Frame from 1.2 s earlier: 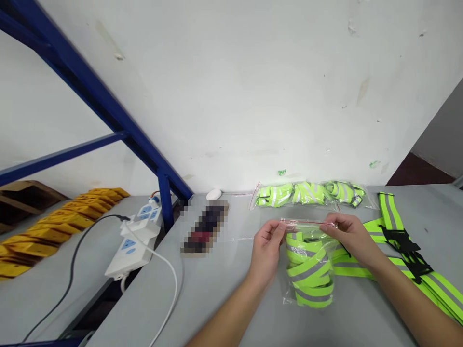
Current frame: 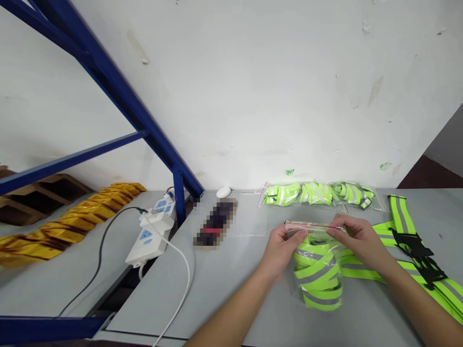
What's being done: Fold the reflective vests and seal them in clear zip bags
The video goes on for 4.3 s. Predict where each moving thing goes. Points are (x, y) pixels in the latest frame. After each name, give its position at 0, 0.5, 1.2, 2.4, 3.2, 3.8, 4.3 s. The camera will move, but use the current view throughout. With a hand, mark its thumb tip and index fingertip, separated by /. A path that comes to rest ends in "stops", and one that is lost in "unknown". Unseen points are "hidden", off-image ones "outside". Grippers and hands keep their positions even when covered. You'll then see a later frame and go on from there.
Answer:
clear zip bag with folded reflective vest: (318, 269) (320, 278) (314, 270) (311, 240) (312, 245) (307, 221) (299, 190)
left hand: (306, 229)/(309, 229) (317, 238)/(320, 235) (298, 221)/(302, 226) (316, 249)/(306, 223) (310, 266)/(312, 230) (260, 207)/(271, 213) (297, 232)/(304, 219)
right hand: (328, 229)/(330, 237) (318, 236)/(318, 243) (319, 227)/(323, 238) (308, 236)/(306, 214) (321, 265)/(305, 223) (315, 224)/(303, 217) (287, 196)/(282, 184)

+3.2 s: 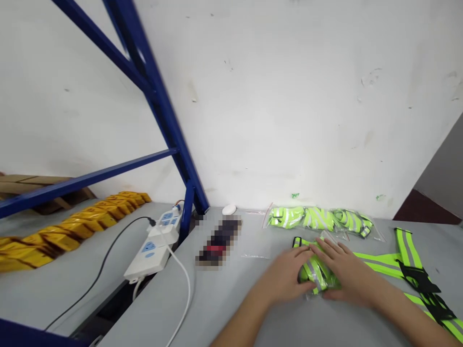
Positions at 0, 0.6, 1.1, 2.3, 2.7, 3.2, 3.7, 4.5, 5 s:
clear zip bag with folded reflective vest: (318, 270) (313, 244) (304, 213) (307, 206) stops
neon reflective strap vest with black buckle: (394, 274) (394, 274) (394, 274) (355, 266) (390, 270) (395, 277) (389, 274) (388, 260) (377, 259)
left hand: (316, 291)/(318, 253) (271, 226)/(279, 233) (304, 254)/(310, 241) (336, 290)/(338, 266) (372, 287)/(368, 258) (302, 289)/(312, 265) (427, 291)/(421, 264) (398, 258)/(415, 250) (398, 259)/(416, 256)
right hand: (326, 294)/(310, 246) (320, 247)/(309, 240) (293, 219)/(289, 207) (348, 252)/(340, 235) (402, 288)/(396, 261) (406, 286)/(394, 257) outside/(456, 297) (431, 271)/(425, 274) (433, 273)/(428, 276)

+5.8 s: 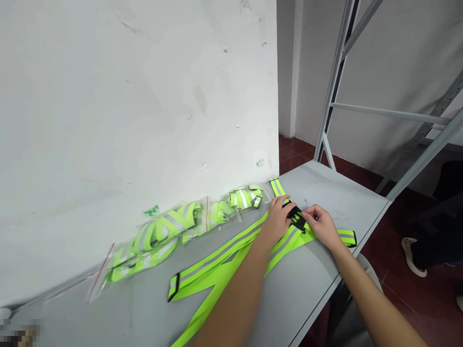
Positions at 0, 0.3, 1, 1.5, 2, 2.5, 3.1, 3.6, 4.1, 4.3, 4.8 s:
neon reflective strap vest with black buckle: (250, 248) (250, 246) (247, 247) (245, 249) (247, 246) (252, 247) (258, 254) (255, 262) (253, 264) (253, 265) (250, 267)
left hand: (286, 216)/(298, 206) (288, 216)/(298, 205) (287, 216)/(296, 199) (280, 214)/(295, 196) (293, 216)/(297, 185) (306, 223)/(303, 206) (310, 236)/(316, 221) (310, 269)/(315, 246) (310, 268)/(316, 244) (308, 267)/(315, 245) (320, 256)/(313, 226)
right hand: (303, 212)/(305, 216) (302, 211)/(304, 215) (303, 210)/(305, 213) (301, 210)/(304, 213) (303, 210)/(306, 215) (312, 221)/(313, 219) (334, 222)/(330, 217) (303, 226)/(300, 217) (306, 224)/(310, 212) (304, 219)/(308, 209) (309, 218)/(301, 216)

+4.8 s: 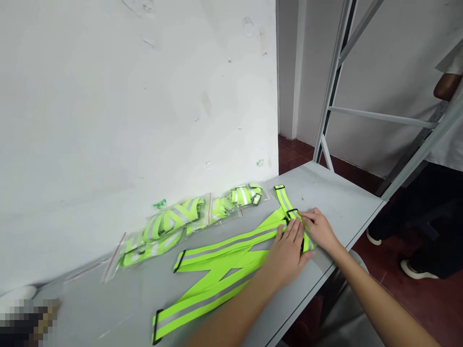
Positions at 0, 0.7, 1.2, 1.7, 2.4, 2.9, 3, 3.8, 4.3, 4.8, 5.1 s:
neon reflective strap vest with black buckle: (247, 258) (244, 259) (239, 256) (240, 252) (244, 245) (257, 248) (260, 247) (266, 258) (259, 265) (251, 256) (261, 242)
left hand: (313, 250)/(307, 223) (314, 255)/(306, 226) (307, 244)/(298, 222) (300, 244)/(296, 228) (302, 213)/(293, 206) (302, 227)/(290, 221) (301, 231)/(292, 221) (271, 263)/(275, 254) (268, 279)/(266, 259) (242, 241)/(239, 224) (246, 250)/(241, 226)
right hand: (304, 215)/(297, 214) (278, 186)/(280, 184) (312, 231)/(296, 226) (308, 248)/(301, 245) (301, 242)/(302, 245) (299, 243)/(300, 236) (299, 246)/(302, 237) (295, 257)/(288, 250) (288, 259)/(277, 253) (291, 222)/(287, 220) (296, 213)/(296, 213)

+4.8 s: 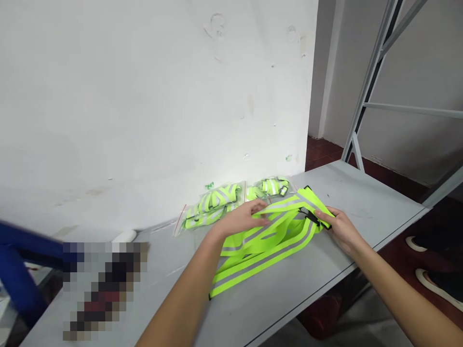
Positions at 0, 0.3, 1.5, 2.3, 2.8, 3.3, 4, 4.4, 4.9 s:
neon reflective strap vest with black buckle: (279, 234) (286, 226) (290, 223) (281, 233) (275, 239) (266, 241) (261, 249) (238, 271) (230, 272)
left hand: (272, 220)/(269, 207) (274, 229)/(270, 210) (282, 254)/(276, 228) (269, 265)/(264, 236) (270, 248)/(271, 229) (294, 250)/(304, 241) (289, 308)/(279, 276) (252, 289)/(253, 275) (255, 309)/(247, 281)
right hand: (316, 211)/(312, 209) (321, 205)/(321, 206) (328, 202)/(328, 203) (315, 219)/(306, 215) (296, 241)/(283, 225) unknown

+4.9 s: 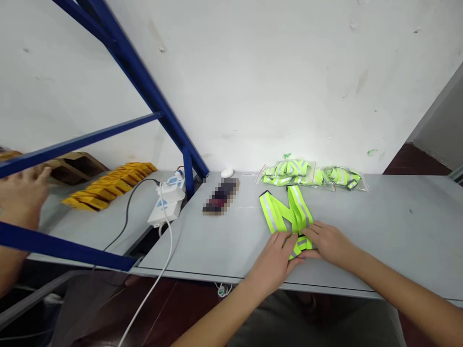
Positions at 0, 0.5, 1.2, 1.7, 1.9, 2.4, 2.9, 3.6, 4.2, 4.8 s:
neon reflective strap vest with black buckle: (291, 224) (289, 228) (293, 224) (294, 225) (292, 223) (287, 203) (296, 209) (305, 196) (309, 224) (298, 224)
left hand: (305, 259)/(303, 237) (281, 222)/(281, 224) (278, 238)/(292, 224) (285, 239)/(297, 221) (288, 234)/(296, 222) (283, 210)/(287, 203) (290, 216)/(290, 214) (296, 200)/(303, 188) (307, 237)/(315, 231) (289, 224)/(284, 228)
right hand: (299, 254)/(302, 237) (293, 220)/(300, 225) (309, 237)/(308, 227) (303, 209)/(303, 216) (302, 203)/(301, 208) (301, 199)/(299, 183) (304, 208)/(296, 196) (313, 195)/(306, 187) (312, 239)/(314, 225) (317, 215)/(307, 211)

